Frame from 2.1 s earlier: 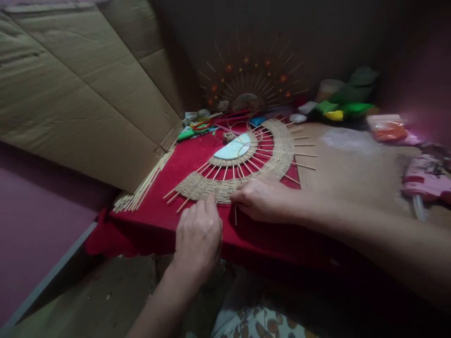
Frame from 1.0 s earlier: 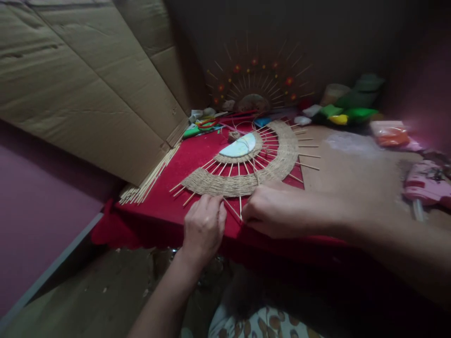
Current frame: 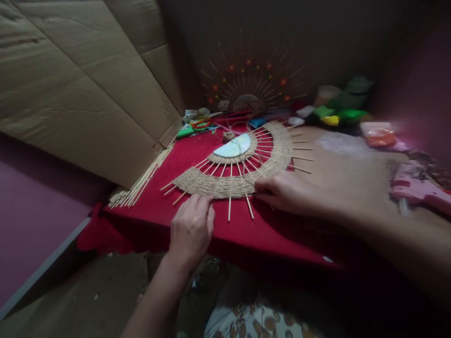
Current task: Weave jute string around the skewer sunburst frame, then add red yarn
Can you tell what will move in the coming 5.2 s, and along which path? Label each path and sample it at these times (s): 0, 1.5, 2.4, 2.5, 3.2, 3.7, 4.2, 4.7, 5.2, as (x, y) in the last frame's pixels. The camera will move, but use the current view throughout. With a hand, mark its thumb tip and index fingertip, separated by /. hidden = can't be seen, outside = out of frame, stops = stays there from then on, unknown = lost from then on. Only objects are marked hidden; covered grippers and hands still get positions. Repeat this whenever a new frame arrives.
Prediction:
jute string: (251, 174) (267, 172) (266, 168) (265, 167) (261, 169) (262, 168) (264, 166) (272, 164) (276, 168)
left hand: (211, 206)/(214, 200) (245, 200)/(249, 199) (241, 198)/(246, 200) (239, 197)/(244, 199) (251, 196)/(256, 194) (253, 195)/(252, 195) (267, 194)/(266, 193) (265, 190)/(265, 189) (262, 189)/(264, 188)
right hand: (261, 194)/(263, 198) (282, 198)/(279, 204) (284, 179)/(284, 184) (283, 180)/(281, 185) (276, 184)/(273, 186) (277, 183)/(273, 185) (277, 182)/(272, 184) (292, 178)/(286, 183) (300, 191)/(299, 199)

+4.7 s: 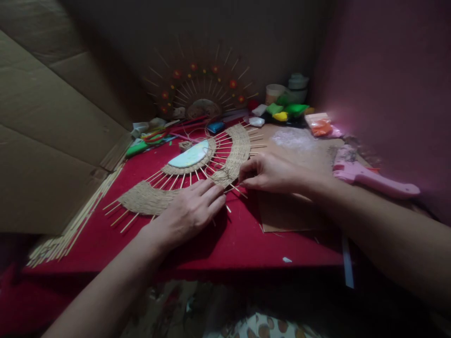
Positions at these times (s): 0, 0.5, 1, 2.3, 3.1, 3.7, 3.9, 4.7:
jute string: (225, 173) (231, 176) (232, 166) (238, 157) (244, 154) (250, 157) (248, 156) (240, 155)
left hand: (221, 203)/(224, 200) (218, 203)/(223, 199) (220, 204)/(221, 206) (243, 178)/(245, 175) (242, 176)/(239, 181) (240, 176)/(237, 181) (240, 177)/(237, 182) (202, 194)/(204, 179)
right hand: (248, 184)/(243, 190) (257, 196)/(258, 204) (244, 168)/(244, 172) (245, 166)/(241, 169) (256, 166)/(251, 169) (273, 172)/(274, 177) (268, 160)/(267, 165) (254, 156)/(253, 160)

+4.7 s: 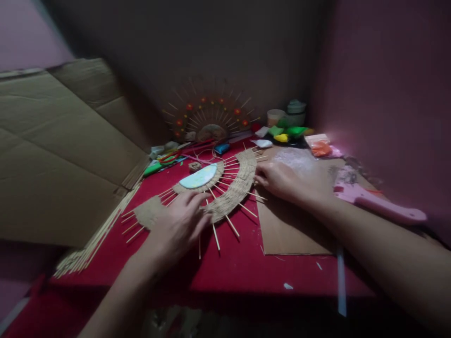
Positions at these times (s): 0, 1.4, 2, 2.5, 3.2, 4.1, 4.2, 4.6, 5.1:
jute-woven skewer sunburst frame with white center: (206, 191) (205, 188) (204, 185) stops
jute string: (243, 176) (237, 187) (238, 186) (243, 183) (247, 188) (254, 189) (254, 189) (252, 179) (249, 175)
left hand: (207, 214)/(209, 199) (235, 209)/(235, 205) (236, 210)/(238, 206) (237, 210)/(235, 210) (228, 210)/(229, 210) (241, 201)/(242, 200) (240, 201)/(242, 199) (239, 204)/(242, 201) (242, 205)/(238, 209)
right hand: (256, 176)/(255, 180) (246, 192)/(246, 198) (247, 191)/(252, 197) (258, 192)/(260, 194) (269, 198)/(270, 201) (273, 198)/(275, 200) (274, 200)/(277, 203) (272, 185)/(270, 189) (262, 173)/(260, 176)

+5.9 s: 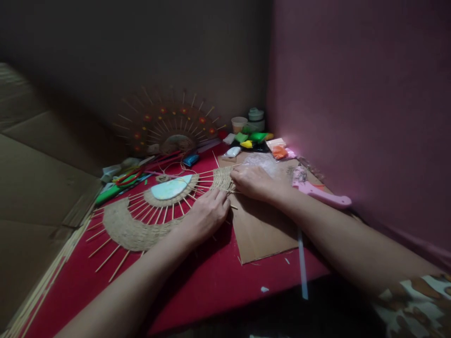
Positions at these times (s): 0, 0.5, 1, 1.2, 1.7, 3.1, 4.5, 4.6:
jute string: (225, 178) (232, 186) (228, 196) (228, 187) (230, 175) (224, 177) (229, 176) (228, 174)
left hand: (226, 205)/(224, 206) (224, 207)/(224, 208) (224, 208)/(224, 206) (224, 208)/(224, 207) (223, 208)/(223, 208) (218, 203)/(219, 205) (228, 189)/(233, 188) (229, 190)/(231, 191)
right hand: (238, 181)/(234, 182) (254, 189)/(253, 189) (238, 205)/(246, 210) (233, 184)/(235, 186) (248, 171)/(234, 169) (236, 191)/(237, 192) (241, 186)/(236, 189) (241, 183)/(237, 186)

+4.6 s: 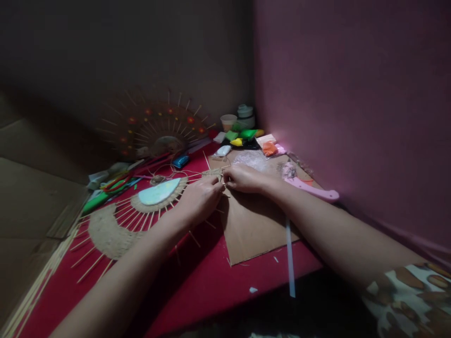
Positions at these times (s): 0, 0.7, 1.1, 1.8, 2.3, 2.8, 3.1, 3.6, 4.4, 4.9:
jute-woven skewer sunburst frame with white center: (157, 209) (158, 210) (157, 210) (157, 213) (157, 217) (158, 217) (159, 218) (160, 218) (158, 221) (157, 222)
jute string: (217, 175) (217, 176) (221, 177) (216, 177) (214, 181) (217, 180) (221, 178) (233, 184) (223, 187) (221, 183)
left hand: (218, 191)/(220, 192) (219, 197)/(219, 196) (215, 196)/(215, 198) (214, 205)/(215, 209) (217, 210)/(217, 215) (221, 201)/(223, 203) (226, 192)/(230, 189) (228, 194)/(225, 195) (222, 192)/(223, 193) (228, 189)/(230, 191)
right hand: (230, 183)/(227, 186) (230, 184)/(226, 187) (236, 187)/(235, 190) (227, 174)/(225, 178) (226, 182)/(226, 185) (227, 181)/(226, 183) (228, 183)/(226, 185) (243, 186)/(243, 187) (229, 184)/(226, 188) (227, 180)/(223, 183)

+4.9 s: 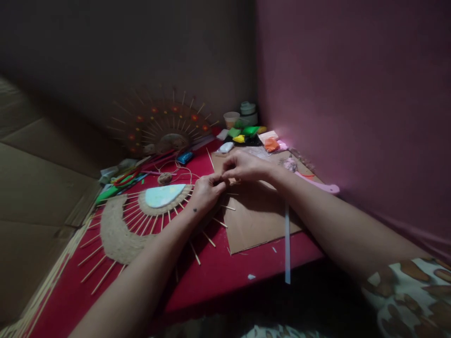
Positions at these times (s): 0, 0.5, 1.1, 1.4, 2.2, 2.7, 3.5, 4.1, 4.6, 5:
jute string: (222, 177) (226, 185) (227, 187) (228, 190) (222, 192) (230, 195) stops
left hand: (229, 183)/(231, 185) (222, 182)/(222, 184) (224, 194)/(226, 196) (225, 195)/(228, 197) (253, 206)/(261, 197) (264, 219)/(271, 209) (265, 227)/(266, 211) (263, 229)/(261, 223) (266, 230)/(266, 211) (261, 226)/(264, 214)
right hand: (228, 174)/(225, 177) (235, 184)/(230, 187) (232, 183)/(232, 188) (230, 185)/(233, 187) (231, 184)/(235, 187) (229, 187)/(234, 190) stops

